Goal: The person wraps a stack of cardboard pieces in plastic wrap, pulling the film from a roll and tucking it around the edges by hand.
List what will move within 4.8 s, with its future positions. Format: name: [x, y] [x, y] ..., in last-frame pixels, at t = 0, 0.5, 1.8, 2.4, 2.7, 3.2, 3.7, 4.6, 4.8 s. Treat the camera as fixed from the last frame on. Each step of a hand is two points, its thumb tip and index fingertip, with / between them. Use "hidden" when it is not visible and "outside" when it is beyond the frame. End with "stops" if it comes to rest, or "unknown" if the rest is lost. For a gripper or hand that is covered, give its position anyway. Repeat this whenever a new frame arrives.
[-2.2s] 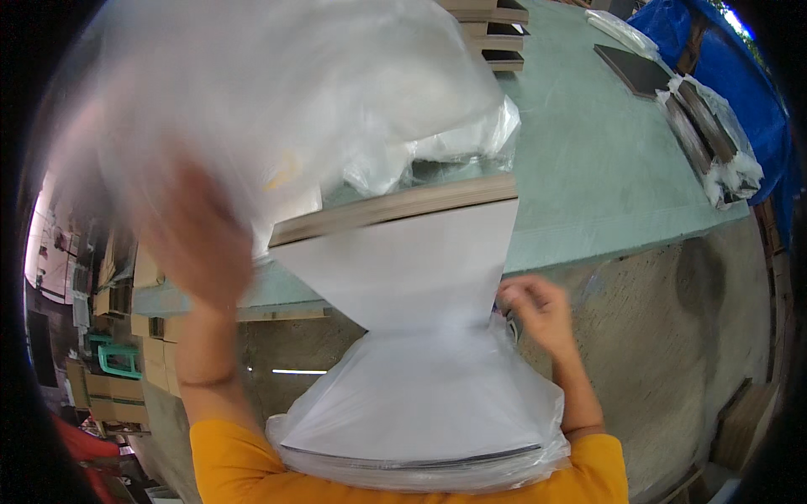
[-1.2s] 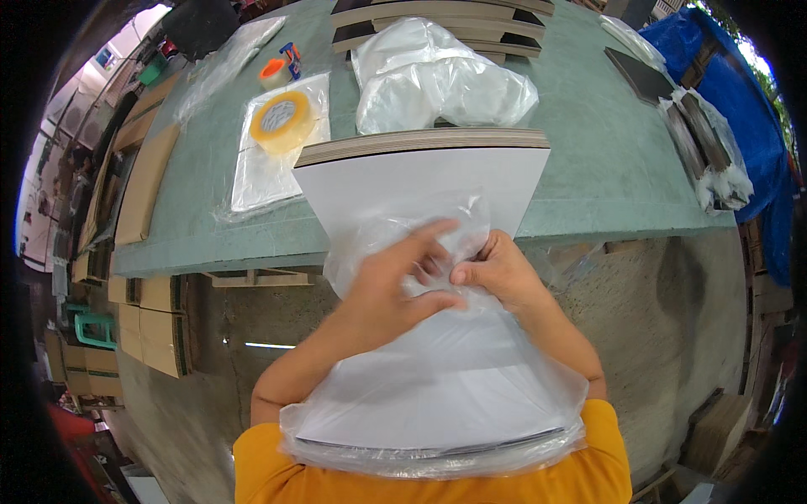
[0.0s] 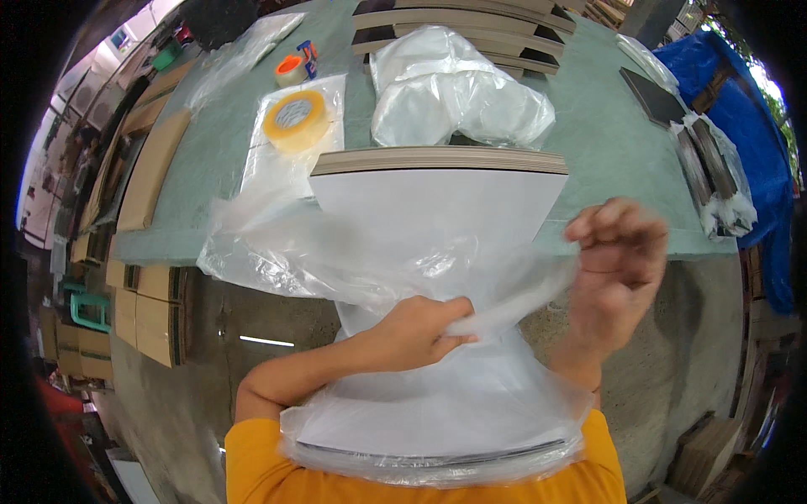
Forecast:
black and white cardboard sheet: [435, 212] [435, 212] [421, 244] [438, 355] [415, 355] [435, 335] [433, 392] [435, 383] [435, 383]
clear plastic bag: [485, 292] [491, 308] [412, 218] [439, 352] [445, 408] [436, 339] [435, 393] stops
clear plastic bag: [277, 252] [315, 251] [277, 279] [277, 253] [283, 295] [285, 308] [306, 290] [434, 292] [456, 291]
left hand: [462, 335]/[465, 310] [381, 335]/[395, 319] [279, 201]/[286, 164] [341, 317]/[353, 317] [317, 425]/[351, 398] [353, 304]/[355, 294] [414, 321]/[413, 320] [424, 292]/[411, 252] [442, 303]/[410, 276]
right hand: [490, 300]/[495, 260] [488, 342]/[467, 334] [576, 219]/[568, 166] [533, 324]/[511, 308] [534, 346]/[526, 342] [520, 289]/[521, 289] [455, 338]/[461, 316] [482, 275]/[477, 268] [504, 233]/[483, 238]

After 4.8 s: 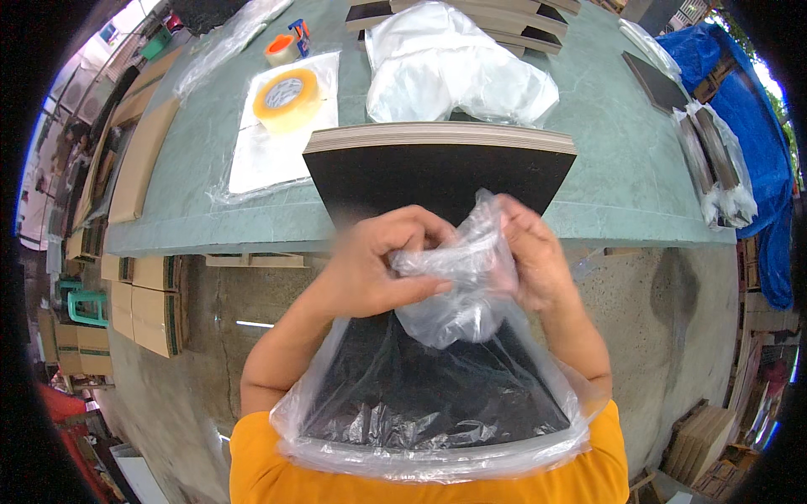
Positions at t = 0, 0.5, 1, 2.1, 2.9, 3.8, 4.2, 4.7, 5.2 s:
black and white cardboard sheet: [439, 184] [439, 184] [439, 184] [439, 184] [419, 239] [431, 360] [434, 360] [430, 338] [438, 355]
clear plastic bag: [456, 280] [459, 284] [469, 320] [425, 270] [361, 230] [429, 358] [432, 356] [430, 338] [441, 353]
left hand: [442, 292]/[407, 264] [442, 270]/[425, 272] [380, 370]/[391, 354] [345, 318]/[343, 306] [282, 220]/[312, 177] [360, 293]/[364, 285] [356, 297]/[358, 291] [309, 347]/[329, 344] [414, 324]/[430, 315]
right hand: [507, 218]/[484, 223] [513, 300]/[498, 297] [511, 332]/[511, 310] [559, 255]/[555, 239] [594, 247]/[599, 229] [499, 297]/[496, 293] [512, 284]/[502, 290] [577, 311]/[531, 319] [441, 318]/[439, 294]

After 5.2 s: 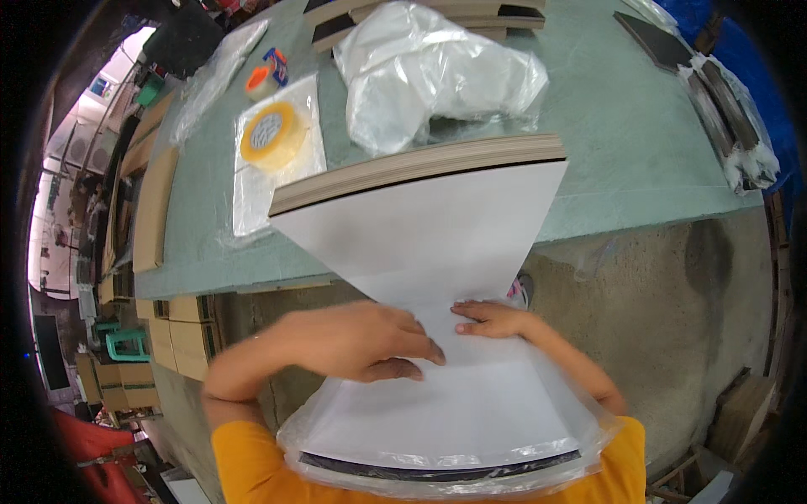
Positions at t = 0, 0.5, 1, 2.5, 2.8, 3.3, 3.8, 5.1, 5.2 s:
black and white cardboard sheet: [444, 384] [434, 418] stops
clear plastic bag: [444, 384] [429, 427] stops
clear plastic bag: hidden [436, 67] [243, 61] [407, 298] [442, 294] [418, 320] [378, 305] [426, 350] [427, 359]
left hand: [415, 357]/[432, 345] [432, 28]/[431, 20] [364, 164]/[379, 145] [249, 289]/[247, 276] [373, 302]/[374, 288] [402, 294]/[392, 263] [269, 283]/[246, 265] [346, 312]/[365, 301] [339, 316]/[365, 301]
right hand: [461, 331]/[459, 305] [458, 322]/[460, 302] [516, 289]/[511, 274] [507, 294]/[494, 289] [520, 263]/[498, 261] [469, 284]/[478, 291] [479, 308]/[484, 302] [574, 345]/[531, 362] [569, 348]/[532, 372]

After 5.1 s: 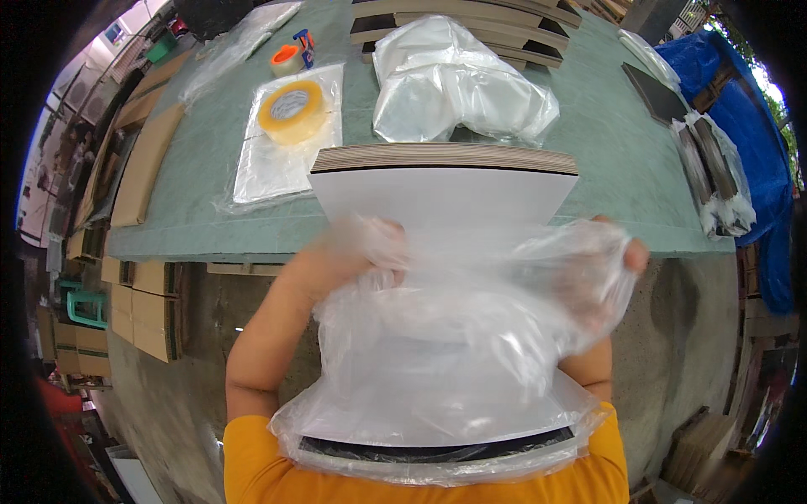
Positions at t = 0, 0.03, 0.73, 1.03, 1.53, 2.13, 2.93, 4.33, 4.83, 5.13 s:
black and white cardboard sheet: [444, 212] [444, 212] [444, 212] [444, 212] [419, 237] [438, 310] [435, 384] [441, 389] stops
clear plastic bag: [460, 309] [464, 315] [486, 314] [457, 281] [390, 221] [433, 309] [434, 383] [441, 389] stops
clear plastic bag: hidden hidden hidden hidden [292, 302] [288, 296] [302, 288] [456, 299] [471, 276] [449, 298]
left hand: [383, 271]/[397, 265] [383, 269]/[402, 263] [410, 405]/[410, 391] [372, 318]/[383, 292] [278, 196]/[267, 150] [343, 304]/[354, 284] [405, 313]/[400, 309] [420, 270]/[395, 262] [436, 284]/[431, 253] [412, 231]/[415, 248]
right hand: [583, 307]/[551, 320] [579, 310]/[550, 330] [540, 274]/[533, 251] [550, 282]/[547, 264] [570, 240]/[553, 190] [529, 297]/[518, 294] [451, 329]/[453, 309] [509, 272]/[503, 240] [545, 227]/[528, 229] [494, 312]/[487, 313]

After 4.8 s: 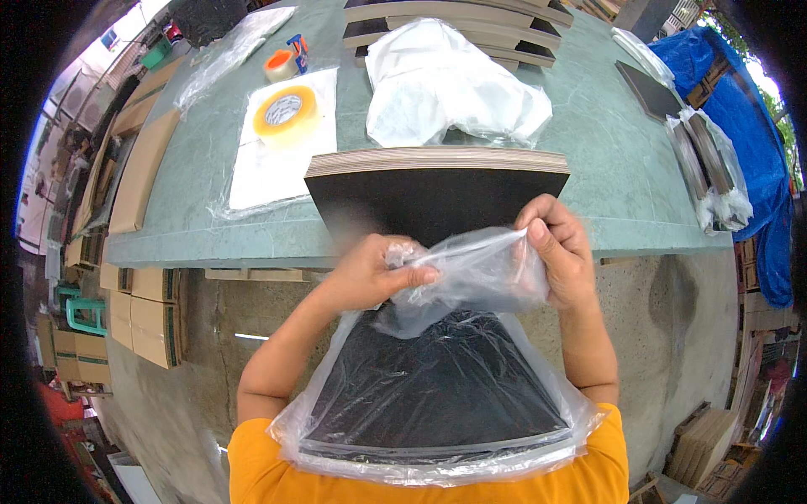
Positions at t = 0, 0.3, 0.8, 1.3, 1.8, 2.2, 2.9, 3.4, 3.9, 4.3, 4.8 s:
black and white cardboard sheet: [436, 205] [436, 205] [436, 205] [436, 205] [436, 205] [436, 205] [436, 205] [418, 254] [437, 343] [433, 388] [434, 376]
clear plastic bag: [464, 277] [442, 299] [491, 316] [477, 276] [422, 334] [452, 308] [404, 245] [420, 256] [437, 343] [433, 388] [434, 379]
clear plastic bag: hidden hidden hidden hidden hidden hidden [309, 300] [307, 292] [328, 281] [294, 296] [436, 241]
left hand: [430, 286]/[425, 255] [403, 233]/[407, 250] [467, 292]/[457, 264] [455, 277]/[450, 257] [381, 319]/[400, 318] [387, 333]/[398, 322] [281, 229]/[267, 223] [300, 260]/[301, 217] [357, 302]/[356, 293] [415, 373]/[425, 363] [434, 278]/[425, 195]
right hand: [537, 227]/[521, 229] [489, 312]/[482, 314] [489, 309]/[478, 286] [484, 292]/[492, 243] [513, 333]/[513, 332] [532, 340]/[534, 314] [561, 255]/[558, 233] [593, 275]/[587, 230] [518, 294]/[519, 289] [460, 384]/[439, 346] [473, 284]/[455, 260]

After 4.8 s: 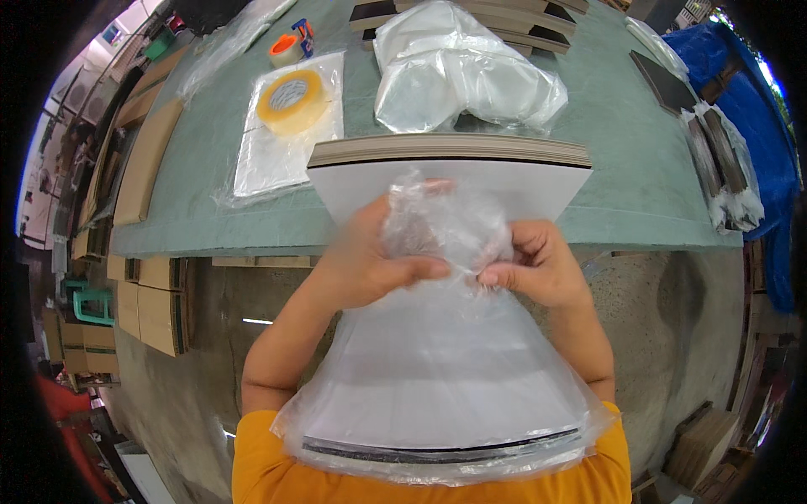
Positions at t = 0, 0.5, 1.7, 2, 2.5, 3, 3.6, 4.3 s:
black and white cardboard sheet: [473, 195] [473, 195] [473, 195] [473, 195] [473, 195] [473, 195] [473, 195] [442, 282]
clear plastic bag: [448, 233] [463, 277] [475, 347] [471, 282] [518, 273] [410, 328] [551, 283] [442, 284]
left hand: [446, 273]/[436, 184] [412, 272]/[402, 208] [455, 285]/[441, 289] [411, 317]/[409, 308] [439, 415]/[441, 400] [373, 280]/[387, 251] [357, 351]/[361, 341] [287, 287]/[309, 253]
right hand: [486, 280]/[467, 252] [495, 279]/[499, 270] [531, 421]/[503, 400] [507, 325]/[509, 299] [567, 253]/[559, 220] [522, 418]/[506, 397] [673, 189]/[698, 155] [596, 280]/[582, 258]

